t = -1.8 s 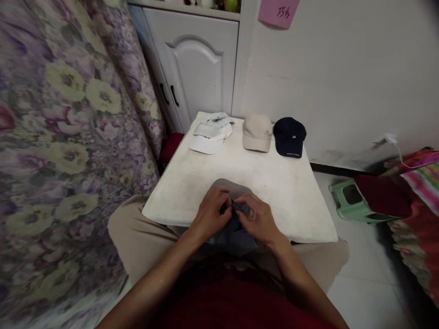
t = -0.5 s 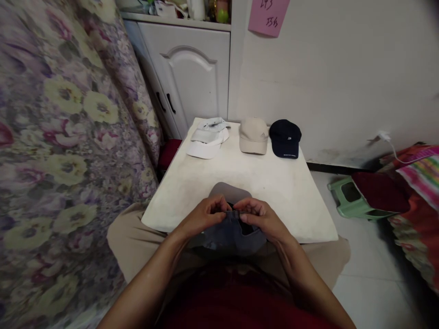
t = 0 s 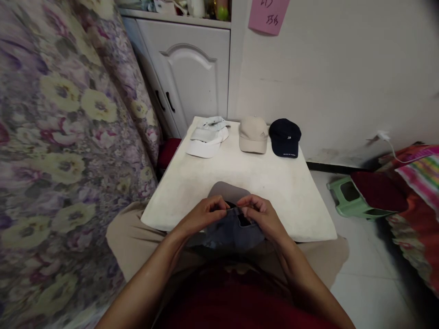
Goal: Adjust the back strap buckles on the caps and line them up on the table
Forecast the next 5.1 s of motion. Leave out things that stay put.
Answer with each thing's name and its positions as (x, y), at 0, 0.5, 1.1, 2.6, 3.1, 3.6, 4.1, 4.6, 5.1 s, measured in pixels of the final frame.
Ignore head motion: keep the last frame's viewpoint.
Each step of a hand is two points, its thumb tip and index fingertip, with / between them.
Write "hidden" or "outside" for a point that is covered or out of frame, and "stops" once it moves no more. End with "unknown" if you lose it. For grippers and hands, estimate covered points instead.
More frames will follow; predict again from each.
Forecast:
gray "Always" cap: (232, 224) (232, 224) (234, 224) (239, 219) (240, 219) (239, 222) (243, 213) (245, 222) (227, 208)
left hand: (229, 212)/(225, 215) (235, 214)/(233, 208) (239, 215)/(241, 208) (230, 207)/(230, 211) (232, 205)/(236, 214) (236, 209)/(242, 218) (239, 185)/(235, 192) (240, 192)/(261, 190) (218, 145)/(233, 135)
right hand: (242, 210)/(239, 205) (242, 207)/(241, 203) (242, 206)/(243, 203) (258, 209)/(253, 201) (258, 203)/(254, 196) (259, 200)/(256, 194) (268, 205)/(259, 195) (272, 188)/(263, 179) (253, 221)/(240, 212)

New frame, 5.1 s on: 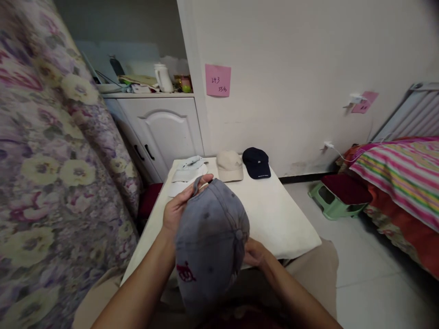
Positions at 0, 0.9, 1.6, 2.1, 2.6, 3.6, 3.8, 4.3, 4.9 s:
gray "Always" cap: (211, 241) (243, 232) (276, 197) (281, 199) (281, 201) (284, 198) (284, 197) (282, 199) (282, 200)
left hand: (194, 189)/(204, 178) (213, 203)/(219, 203) (258, 171)/(260, 172) unknown
right hand: (240, 249)/(229, 244) (275, 238)/(267, 232) (299, 212)/(299, 206) (303, 216)/(302, 211) unknown

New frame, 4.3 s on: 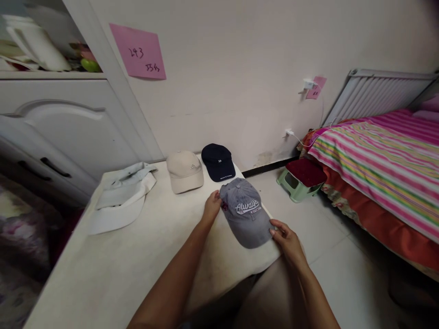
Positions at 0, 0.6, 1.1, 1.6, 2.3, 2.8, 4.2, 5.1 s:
left hand: (222, 199)/(220, 191) (223, 194)/(224, 195) (222, 205)/(223, 198) (230, 192)/(233, 193) (220, 209)/(223, 203) (251, 248)/(257, 232) (106, 246)/(108, 231) (96, 210)/(103, 205)
right hand: (271, 230)/(270, 222) (271, 231)/(270, 222) (271, 231)/(271, 223) (271, 231)/(271, 223) (275, 235)/(272, 226) (272, 236)/(271, 224) (191, 267)/(189, 268) (189, 263)/(189, 266)

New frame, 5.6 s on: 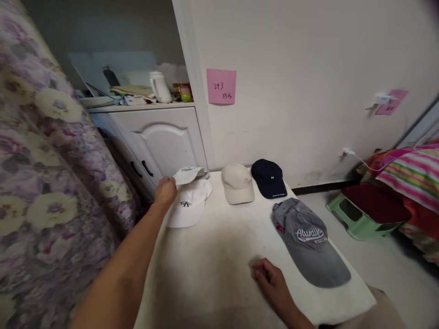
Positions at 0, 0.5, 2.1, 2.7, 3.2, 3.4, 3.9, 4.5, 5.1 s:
pale blue denim cap: (189, 175) (196, 189) (254, 317) outside outside outside outside outside outside
left hand: (172, 186)/(175, 184) (177, 219)/(180, 201) outside/(238, 321) outside outside outside outside outside outside
right hand: (255, 272)/(255, 276) (256, 272)/(254, 273) (282, 290)/(270, 279) (318, 305)/(298, 295) (332, 322)/(306, 309) (322, 316)/(307, 305) (298, 312)/(292, 305) outside outside

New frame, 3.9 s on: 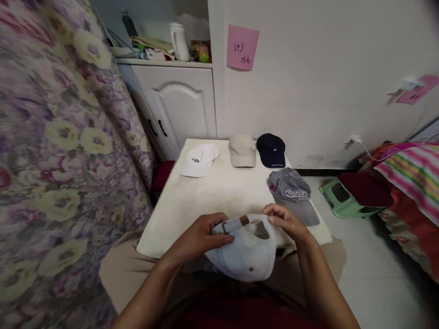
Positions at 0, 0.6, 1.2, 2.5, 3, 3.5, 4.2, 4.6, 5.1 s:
pale blue denim cap: (244, 249) (243, 261) (245, 264) (235, 265) (232, 264) (230, 266) (230, 263) (227, 264) (226, 267)
left hand: (235, 240)/(230, 236) (238, 249)/(233, 244) (241, 255)/(236, 248) (231, 243)/(233, 246) (229, 240)/(229, 246) (228, 237)/(227, 244) (227, 242)/(230, 243) (225, 241)/(228, 245) (226, 247)/(223, 244)
right hand: (270, 217)/(267, 216) (242, 240)/(235, 234) (243, 251)/(247, 242) (240, 245)/(238, 241) (233, 243)/(225, 235) (239, 245)/(230, 247) (241, 240)/(245, 237) (235, 239)/(234, 235) (229, 246)/(230, 242)

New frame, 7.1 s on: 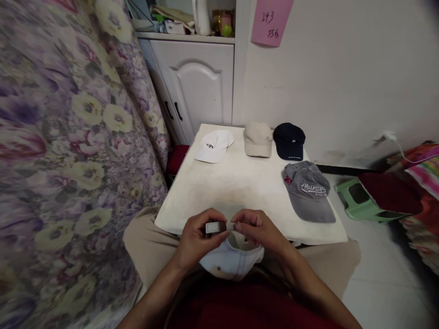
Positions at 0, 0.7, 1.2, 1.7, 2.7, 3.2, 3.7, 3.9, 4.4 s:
pale blue denim cap: (232, 250) (235, 249) (239, 248) (238, 245) (241, 248) (239, 248) (239, 235) (246, 218) (246, 222)
left hand: (229, 231)/(225, 223) (230, 231)/(225, 223) (237, 231)/(233, 218) (235, 225)/(235, 220) (238, 222)/(236, 227) (235, 221)/(236, 227) (225, 206)/(225, 213) (222, 178)/(222, 181) (243, 202)/(244, 209)
right hand: (234, 226)/(232, 228) (238, 227)/(237, 225) (241, 224)/(241, 219) (241, 217)/(245, 220) (239, 221)/(241, 218) (241, 215)/(243, 223) (264, 209)/(262, 216) (278, 180)/(278, 185) (268, 199)/(271, 206)

